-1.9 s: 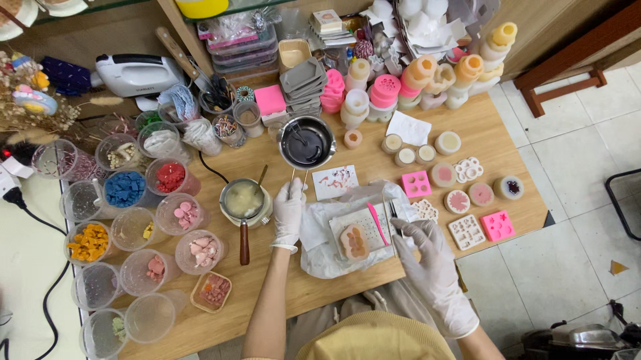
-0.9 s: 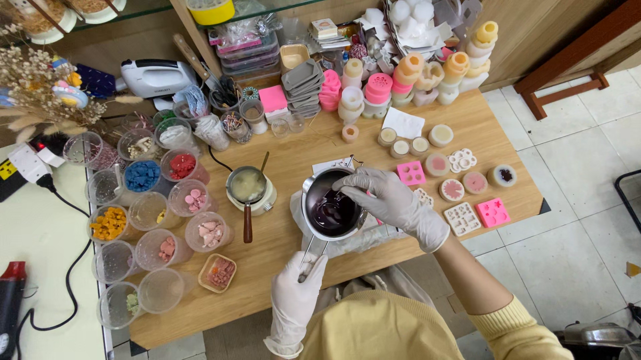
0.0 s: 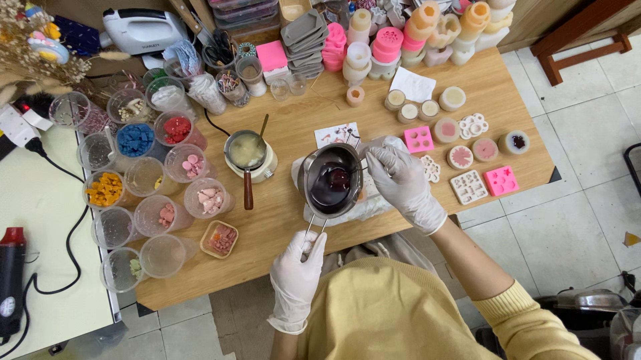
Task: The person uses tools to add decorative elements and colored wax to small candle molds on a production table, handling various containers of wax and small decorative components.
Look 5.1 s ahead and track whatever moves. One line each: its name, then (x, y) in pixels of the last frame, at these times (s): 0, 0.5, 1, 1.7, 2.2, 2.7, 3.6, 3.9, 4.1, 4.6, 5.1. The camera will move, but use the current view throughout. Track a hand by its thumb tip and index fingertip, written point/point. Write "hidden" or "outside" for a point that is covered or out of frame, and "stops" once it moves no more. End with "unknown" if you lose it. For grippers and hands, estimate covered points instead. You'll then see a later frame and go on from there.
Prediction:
steel melting pot with wire handle: (332, 181) (330, 181) (322, 182) (316, 180) (315, 179) (319, 181) (332, 180) (332, 180) (332, 181) (320, 179) (315, 178)
small metal ladle: (345, 177) (347, 179) (354, 181) (365, 186) (368, 183) (367, 181) (346, 178) (350, 178) (353, 180) (365, 188) (368, 185)
left hand: (324, 238)/(316, 242) (323, 236)/(314, 239) (319, 235)/(311, 238) (314, 233)/(307, 237) (313, 232)/(306, 236) (315, 234)/(308, 238) (325, 235)/(319, 238) (325, 234)/(319, 237) (325, 234)/(317, 237) (315, 232)/(308, 237) (312, 231)/(304, 236)
right hand: (370, 158)/(368, 153) (376, 152)/(373, 153) (385, 157)/(382, 156) (393, 170)/(391, 165) (388, 186)/(387, 175) (395, 171)/(393, 163) (374, 162)/(374, 157) (378, 159)/(376, 155) (385, 159)/(382, 156) (397, 171)/(393, 166) (390, 183)/(391, 172)

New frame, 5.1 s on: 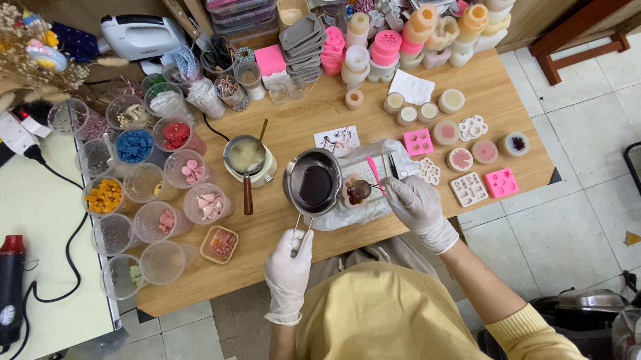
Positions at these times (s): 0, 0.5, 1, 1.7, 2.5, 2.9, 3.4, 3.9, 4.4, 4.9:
steel melting pot with wire handle: (314, 182) (314, 183) (332, 186) (334, 185) (318, 184) (316, 184) (319, 183) (336, 184) (342, 185) (336, 184)
small metal ladle: (368, 188) (366, 188) (346, 176) (349, 183) (365, 190) (370, 189) (366, 193) (348, 175) (350, 183) (353, 183)
left hand: (311, 235)/(303, 240) (311, 236)/(305, 243) (326, 239)/(319, 245) (328, 238)/(321, 243) (314, 236)/(309, 243) (312, 236)/(306, 242) (314, 236)/(308, 243) (327, 237)/(321, 242) stops
right hand: (388, 186)/(389, 176) (389, 186)/(387, 178) (365, 171)/(365, 164) (379, 164)/(376, 160) (397, 171)/(394, 168) (391, 182)/(391, 175) (379, 203)/(371, 194) (368, 170)/(369, 161) (377, 165)/(377, 159) (382, 162)/(380, 157)

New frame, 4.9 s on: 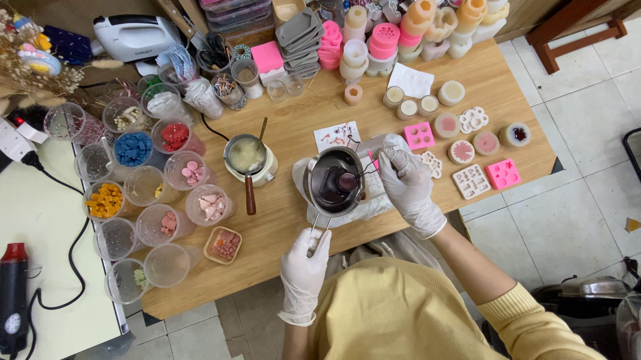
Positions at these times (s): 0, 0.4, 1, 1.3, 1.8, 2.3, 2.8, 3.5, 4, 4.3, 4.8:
steel melting pot with wire handle: (335, 181) (324, 181) (313, 180) (312, 180) (315, 179) (330, 179) (341, 182) (340, 181) (330, 179) (320, 178) (318, 178)
small metal ladle: (353, 179) (359, 182) (366, 180) (366, 176) (365, 178) (347, 168) (350, 176) (353, 181) (364, 183) (367, 183) (369, 179)
left hand: (329, 235)/(322, 241) (319, 234)/(313, 240) (311, 232)/(305, 239) (310, 232)/(305, 238) (312, 232)/(307, 238) (324, 233)/(319, 239) (333, 236)/(327, 240) (333, 235)/(325, 241) (323, 232)/(317, 238) (316, 231)/(311, 237) (314, 230)/(309, 234)
right hand: (381, 157)/(379, 152) (390, 159)/(386, 157) (394, 164)/(392, 158) (388, 169)/(388, 160) (383, 181)/(380, 173) (371, 160)/(371, 152) (376, 162)/(377, 157) (383, 158)/(383, 153) (395, 162)/(392, 157) (397, 163)/(394, 159) (387, 174)/(388, 165)

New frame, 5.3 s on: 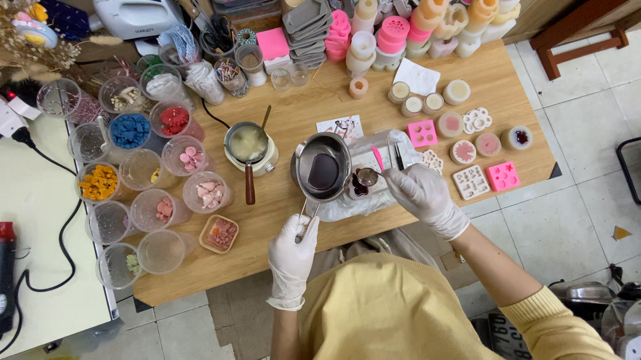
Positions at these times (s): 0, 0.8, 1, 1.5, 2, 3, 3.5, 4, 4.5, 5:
steel melting pot with wire handle: (322, 167) (342, 169) (342, 168) (338, 168) (328, 162) (328, 157) stops
small metal ladle: (373, 176) (351, 167) (353, 168) (356, 170) (370, 179) (373, 183) (373, 180) (372, 176) (370, 173) (371, 157)
left hand: (316, 220)/(310, 226) (331, 223)/(324, 228) (331, 222)/(324, 228) (329, 221)/(322, 227) (320, 214)/(313, 220) (320, 210)/(313, 214) stops
right hand: (389, 179)/(384, 170) (379, 150)/(381, 145) (384, 147)/(383, 143) (390, 147)/(389, 142) (403, 157)/(399, 154) (398, 170)/(397, 165) (393, 174)/(395, 164) (392, 173)/(394, 164) (389, 193)/(382, 183) (412, 139)/(408, 134)

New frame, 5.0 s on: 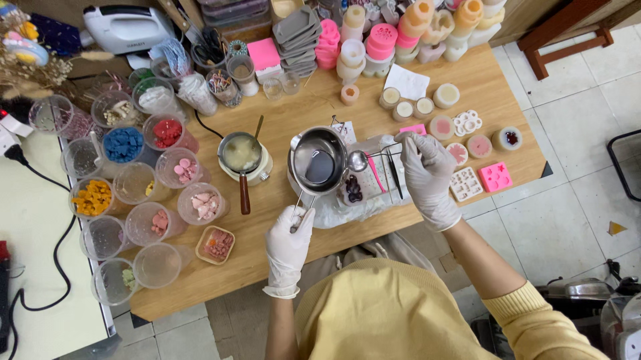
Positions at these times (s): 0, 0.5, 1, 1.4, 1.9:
steel melting pot with wire handle: (319, 161) (320, 131) (299, 114) (281, 114) (283, 115)
small metal ladle: (364, 159) (331, 124) (292, 98) stops
left hand: (312, 212)/(306, 217) (297, 177)/(307, 185) (284, 148)/(297, 160) (278, 148)/(288, 154) (278, 152)/(293, 159)
right hand: (403, 141)/(400, 136) (348, 91)/(344, 97) (416, 114)/(406, 116) (390, 175)/(393, 167) (367, 170)/(377, 165)

